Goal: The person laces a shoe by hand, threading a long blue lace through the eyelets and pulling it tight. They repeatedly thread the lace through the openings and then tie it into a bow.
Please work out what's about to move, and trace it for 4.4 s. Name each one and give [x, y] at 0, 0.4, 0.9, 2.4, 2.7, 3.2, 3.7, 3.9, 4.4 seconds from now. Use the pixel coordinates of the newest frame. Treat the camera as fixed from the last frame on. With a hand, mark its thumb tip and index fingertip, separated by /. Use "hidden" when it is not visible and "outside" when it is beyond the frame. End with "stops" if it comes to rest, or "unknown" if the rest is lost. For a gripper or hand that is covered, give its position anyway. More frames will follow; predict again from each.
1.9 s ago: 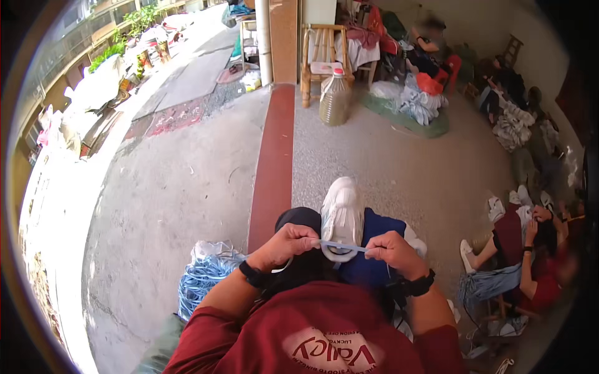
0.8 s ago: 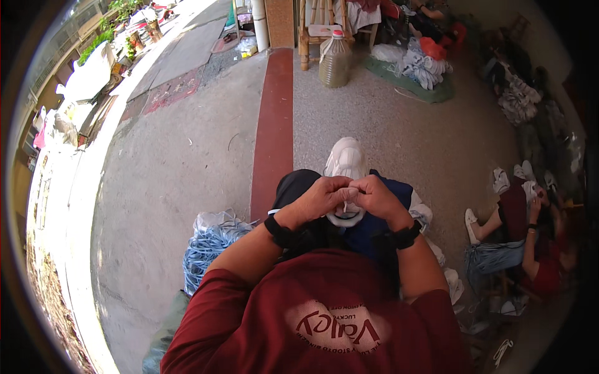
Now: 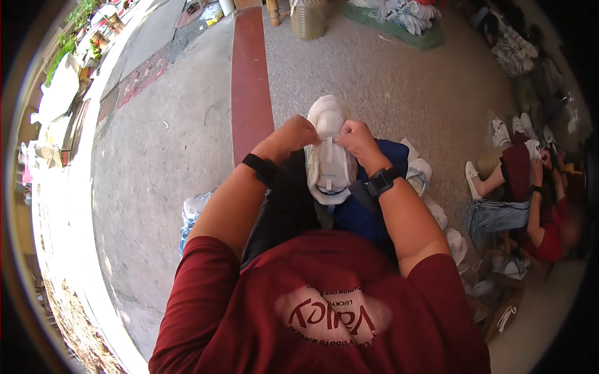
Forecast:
long light blue shoelace: [328, 139] [332, 141] [331, 142] [296, 144] [294, 144] [300, 145] [306, 144] [318, 151] [324, 144]
left hand: [319, 140]/[315, 142] [323, 140]/[321, 138] [324, 140]/[320, 140] [240, 153]/[236, 154] [235, 158]/[230, 158] [230, 167]/[227, 165] [187, 188]/[186, 186] [142, 210]/[144, 210] [125, 254]/[125, 259]
right hand: [334, 140]/[341, 138] [333, 143]/[342, 142] [337, 143]/[345, 142] [353, 149]/[354, 150] [359, 148]/[360, 148] [391, 144]/[392, 146] [533, 228]/[531, 230] [546, 265]/[545, 267] [468, 201]/[471, 205]

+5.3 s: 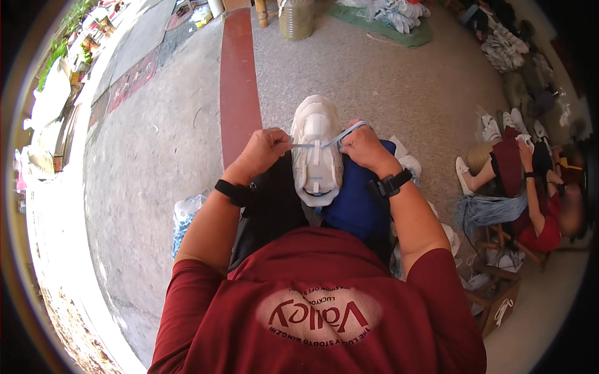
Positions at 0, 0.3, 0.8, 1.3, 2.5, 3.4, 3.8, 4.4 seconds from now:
long light blue shoelace: [318, 146] [314, 143] [311, 142] [311, 142] [374, 151] [306, 139] [310, 134] [314, 134]
left hand: [289, 146]/[284, 147] [276, 145]/[273, 144] [270, 154]/[269, 158] [286, 158]/[287, 154] [327, 155]/[322, 152] [296, 146]/[294, 147] [305, 131]/[301, 130] [309, 134]/[303, 133]
right hand: [345, 151]/[347, 149] [335, 133]/[338, 139] [333, 133]/[333, 133] [328, 133]/[331, 135] [331, 140]/[324, 138] [313, 139]/[317, 134] [315, 136]/[320, 134] [318, 135]/[323, 134]

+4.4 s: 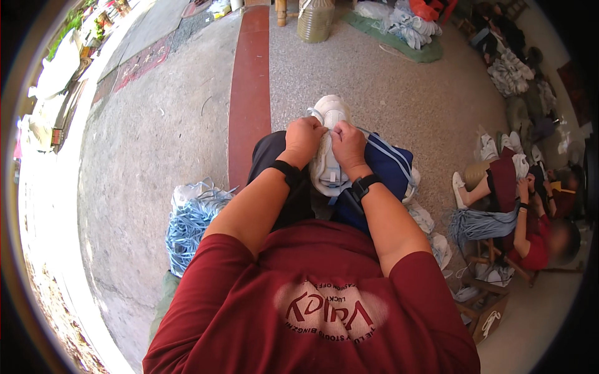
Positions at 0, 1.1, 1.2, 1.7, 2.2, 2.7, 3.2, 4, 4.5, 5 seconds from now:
long light blue shoelace: [328, 131] [325, 133] [322, 135] [352, 143] [341, 155] [345, 155] [342, 152] [341, 150] [363, 171] hidden
left hand: [323, 130]/[317, 129] [318, 139]/[320, 136] [316, 140]/[318, 135] [332, 180]/[338, 177] [356, 222]/[357, 219] [345, 160]/[343, 156] [339, 163]/[341, 158] [338, 171]/[340, 158] [331, 174]/[342, 162] [355, 153]/[349, 137]
right hand: [332, 132]/[337, 132] [327, 142]/[327, 141] [327, 143]/[327, 145] [397, 152]/[401, 167] [379, 152]/[377, 151] [348, 158]/[343, 159] [344, 169]/[340, 174] [357, 153]/[355, 159] unknown

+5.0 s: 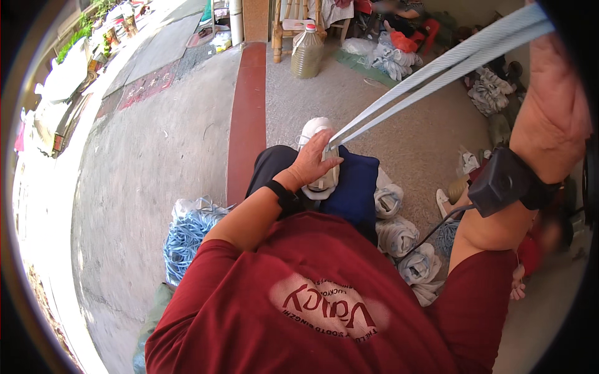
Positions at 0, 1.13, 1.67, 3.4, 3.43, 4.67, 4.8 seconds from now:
long light blue shoelace: [402, 97] [315, 160] [313, 161] [318, 153] [318, 154] [320, 147] [319, 147]
left hand: [337, 159]/[332, 147] [336, 198]/[334, 197] [339, 197]/[332, 198] [165, 184]/[175, 197] [157, 185]/[167, 196] [277, 153]/[276, 153] [246, 163]/[247, 164]
right hand: [521, 25]/outside [336, 152]/[337, 152] [327, 145]/[336, 152] [402, 192]/[402, 191] [409, 192]/[408, 191] [357, 163]/[357, 161] [388, 172]/[387, 172]

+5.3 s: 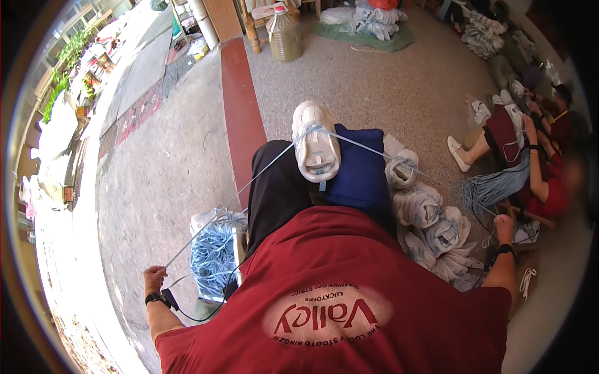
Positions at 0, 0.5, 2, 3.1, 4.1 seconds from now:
long light blue shoelace: [314, 129] [315, 130] [310, 135] [301, 138] [309, 135]
left hand: [164, 270]/[164, 269] [190, 262]/[189, 265] [275, 144]/[275, 147] [296, 162]/[293, 166] [314, 135]/[311, 137]
right hand: [497, 219]/[497, 222] [467, 224]/[469, 225] [323, 135]/[328, 136] [315, 136]/[315, 137] [322, 133]/[319, 132]

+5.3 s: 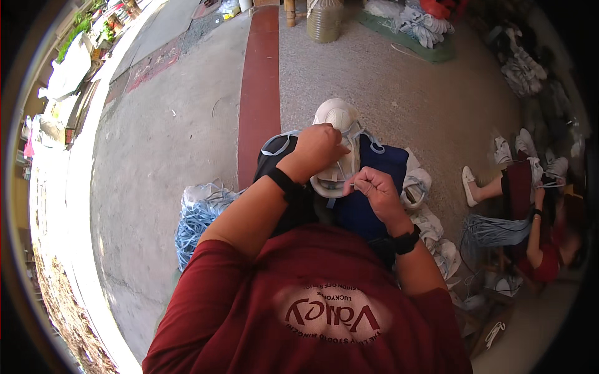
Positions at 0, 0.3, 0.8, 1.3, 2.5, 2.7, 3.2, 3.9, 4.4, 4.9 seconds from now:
long light blue shoelace: [348, 150] [333, 137] [335, 136] [338, 139] [340, 141] [342, 141] [340, 141] [343, 140] [339, 139] [337, 137]
left hand: [339, 144]/[334, 140] [258, 144]/[260, 143] [220, 162]/[222, 158] [331, 134]/[329, 133] [326, 136]/[325, 136] [334, 137]/[328, 140] [330, 131]/[327, 138] [327, 139]/[317, 142] [285, 161]/[271, 167] [251, 156]/[248, 159]
right hand: [356, 179]/[356, 189] [453, 193]/[453, 203] [417, 178]/[419, 175] [354, 136]/[352, 135] [356, 138]/[357, 150] [355, 139]/[354, 146] [356, 139]/[357, 148] [396, 149]/[400, 144] [395, 156]/[398, 156] [402, 173]/[405, 174]

